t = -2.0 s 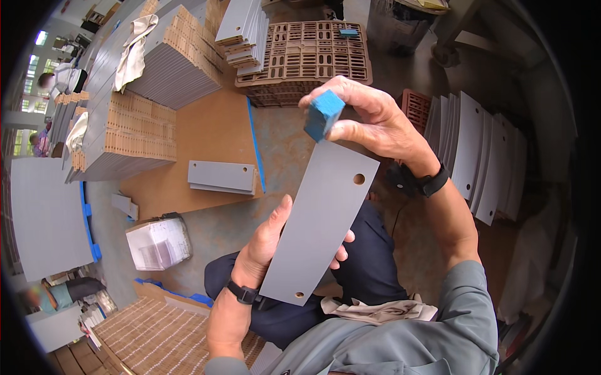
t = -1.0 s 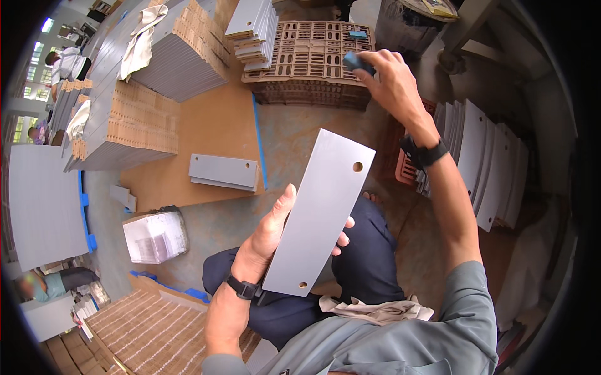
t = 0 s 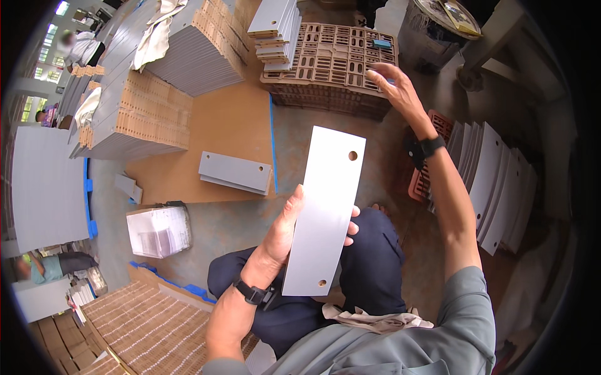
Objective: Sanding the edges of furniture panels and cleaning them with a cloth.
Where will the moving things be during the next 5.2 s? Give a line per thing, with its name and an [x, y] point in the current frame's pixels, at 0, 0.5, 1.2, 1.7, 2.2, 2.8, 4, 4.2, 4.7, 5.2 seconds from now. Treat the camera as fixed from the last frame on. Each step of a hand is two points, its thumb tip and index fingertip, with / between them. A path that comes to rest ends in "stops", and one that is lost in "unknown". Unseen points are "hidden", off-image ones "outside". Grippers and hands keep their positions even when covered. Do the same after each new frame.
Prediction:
grey panel with two holes: [325, 211] [324, 218] [268, 178] [233, 149] [231, 173] stops
grey panel with two holes: [486, 170] [486, 170] [486, 170] [486, 170] [486, 170] [486, 170] [472, 161] [471, 161] [489, 229] [321, 272]
cream cleaning cloth: [377, 320] [377, 320] [377, 320] [377, 320] [377, 320] [368, 336] [435, 316] [438, 317] [419, 265] [406, 162]
left hand: [292, 188]/[345, 189] [297, 194]/[342, 192] [238, 162]/[260, 144] [252, 162]/[237, 148] [306, 163]/[309, 142] outside [457, 180]/[439, 151] [453, 172]/[441, 161] [405, 258]/[409, 236] [288, 291]/[283, 272]
right hand: [370, 77]/[373, 67] [336, 117]/[345, 77] [311, 205]/[317, 142] [283, 174]/[255, 156] [267, 167]/[258, 138] [370, 344]/[353, 333] [429, 330]/[449, 315] [441, 327]/[452, 312] [441, 255]/[444, 252] [429, 151]/[421, 140]

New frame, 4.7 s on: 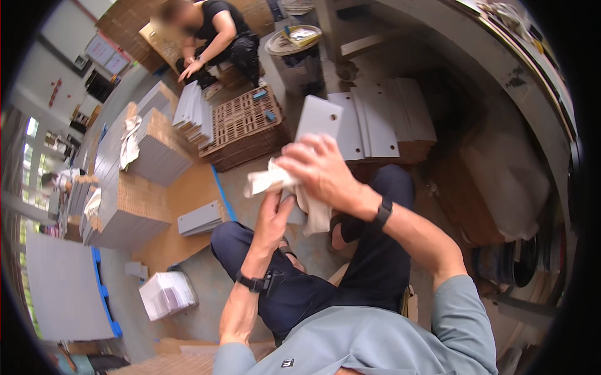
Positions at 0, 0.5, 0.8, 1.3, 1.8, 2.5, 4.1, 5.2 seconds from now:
grey panel with two holes: [316, 131] [221, 211] [213, 205] [202, 188] [206, 202] [232, 206] [204, 206] [201, 218]
cream cleaning cloth: [296, 190] [285, 150] [253, 179] [253, 220] [260, 190] [217, 144] [304, 213] [275, 247]
left hand: [290, 195]/[286, 182] [228, 256]/[223, 244] [225, 248]/[219, 238] [220, 210]/[200, 202] [182, 208]/[215, 181] [199, 196]/[234, 180] [183, 204]/[183, 202] [265, 174]/[261, 173]
right hand: [302, 173]/[283, 163] [283, 133]/[279, 131] [237, 159]/[237, 158] [229, 211]/[228, 204] [250, 178]/[241, 169] [222, 146]/[215, 129] [281, 211]/[278, 213] [293, 234]/[283, 228]

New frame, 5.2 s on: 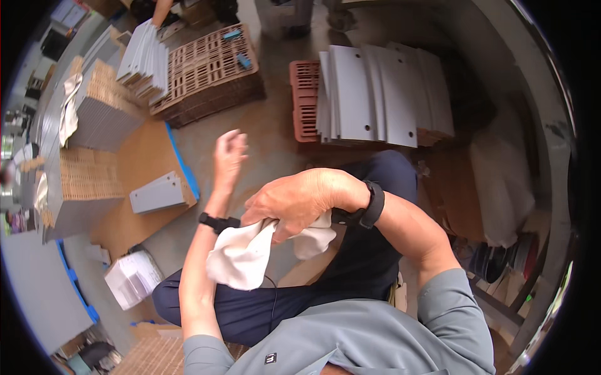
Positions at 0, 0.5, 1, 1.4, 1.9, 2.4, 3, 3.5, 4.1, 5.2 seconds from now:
grey panel with two holes: [351, 92] [357, 91] [317, 80] [216, 189] [184, 195] [180, 193] [184, 219] [165, 206] [133, 240] [154, 254]
cream cleaning cloth: [255, 248] [269, 215] [270, 149] [287, 112] [267, 139] [252, 181] [257, 181] [197, 226] [174, 239] [251, 290]
left hand: [235, 140]/[228, 136] [336, 117]/[318, 112] [251, 164]/[251, 158] [196, 220]/[195, 212] [185, 223]/[188, 216] [192, 221]/[192, 211] [190, 206]/[202, 198] [176, 203]/[180, 197] [132, 234]/[153, 194] [155, 223]/[183, 195]
right hand: [282, 238]/[267, 228] [302, 215]/[285, 197] [281, 115]/[273, 102] [292, 111]/[295, 107] [259, 115]/[258, 109] [213, 159]/[213, 154] [207, 162]/[213, 158] [228, 237]/[217, 239] [220, 240]/[202, 232] [261, 280]/[254, 278]

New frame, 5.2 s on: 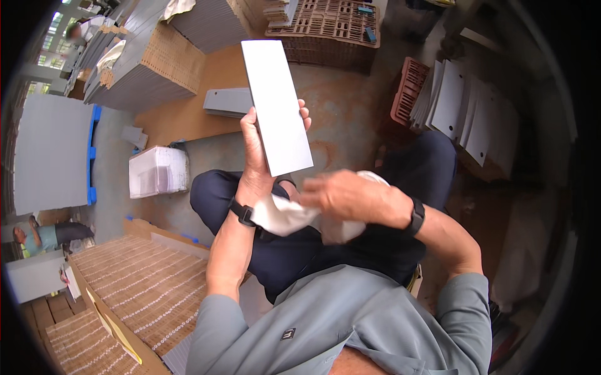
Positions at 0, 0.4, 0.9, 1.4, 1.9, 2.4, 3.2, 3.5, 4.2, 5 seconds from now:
blue sanding block: [370, 35] [370, 35] [370, 35] [372, 16] [416, 84] [412, 98] [402, 98] [402, 95] [404, 95] [398, 94]
grey panel with two holes: [278, 107] [279, 77] [300, 69] [308, 71] [335, 130] [339, 132] stops
cream cleaning cloth: [300, 216] [355, 255] [368, 235] stops
left hand: [252, 108]/[291, 98] [243, 70]/[294, 63] [270, 65]/[316, 71] [277, 70]/[325, 81] [309, 117]/[344, 143] [313, 122]/[347, 149] stops
right hand: [320, 207]/[316, 201] [381, 285]/[365, 262] [371, 34]/[384, 37] [373, 20]/[378, 21] [414, 88]/[412, 81] [417, 98]/[406, 92] [400, 108]/[403, 88] stops

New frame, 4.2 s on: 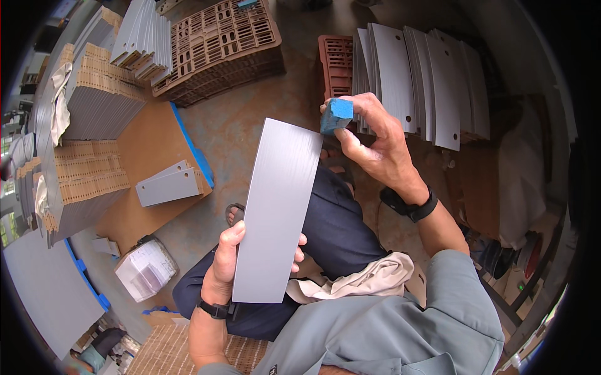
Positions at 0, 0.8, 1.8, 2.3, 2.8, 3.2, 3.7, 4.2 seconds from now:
blue sanding block: [336, 115] [328, 118] [352, 105] [336, 106] [339, 103] [386, 105] [404, 119] [324, 102]
left hand: [241, 224]/[292, 220] [240, 222]/[292, 220] [239, 222]/[291, 219] [240, 221]/[291, 220] [238, 219]/[291, 220] [283, 247]/[251, 185] [277, 228]/[250, 205] [274, 228]/[252, 205]
right hand: [341, 134]/[332, 106] [338, 135]/[327, 108] [364, 126]/[352, 91] [346, 123]/[333, 95] [351, 119]/[338, 95] [387, 119]/[387, 91] [402, 125]/[393, 100] [325, 116]/[312, 83]

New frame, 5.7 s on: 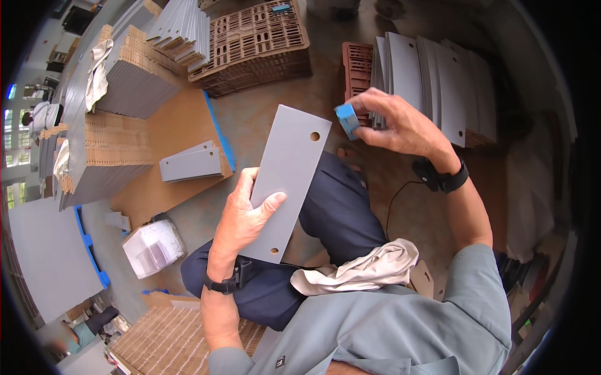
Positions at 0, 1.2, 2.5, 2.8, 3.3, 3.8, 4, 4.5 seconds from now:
blue sanding block: [348, 121] [352, 189] [346, 196] [345, 187] [338, 187] [370, 133] [360, 65] [318, 61]
grey panel with two holes: [284, 183] [256, 139] [267, 131] [267, 131] [263, 132] [283, 139] [303, 151] [315, 172]
left hand: [287, 195]/[269, 175] [230, 125]/[237, 126] [239, 115]/[244, 113] [239, 114]/[245, 112] [235, 118]/[241, 114] [261, 129]/[265, 125] [289, 150]/[290, 143] [303, 166]/[305, 158]
right hand: [361, 133]/[349, 110] [348, 201]/[354, 180] [351, 199]/[343, 187] [349, 193]/[341, 177] [345, 193]/[336, 176] [379, 151]/[367, 114] [378, 81]/[368, 50] [337, 61]/[313, 50]

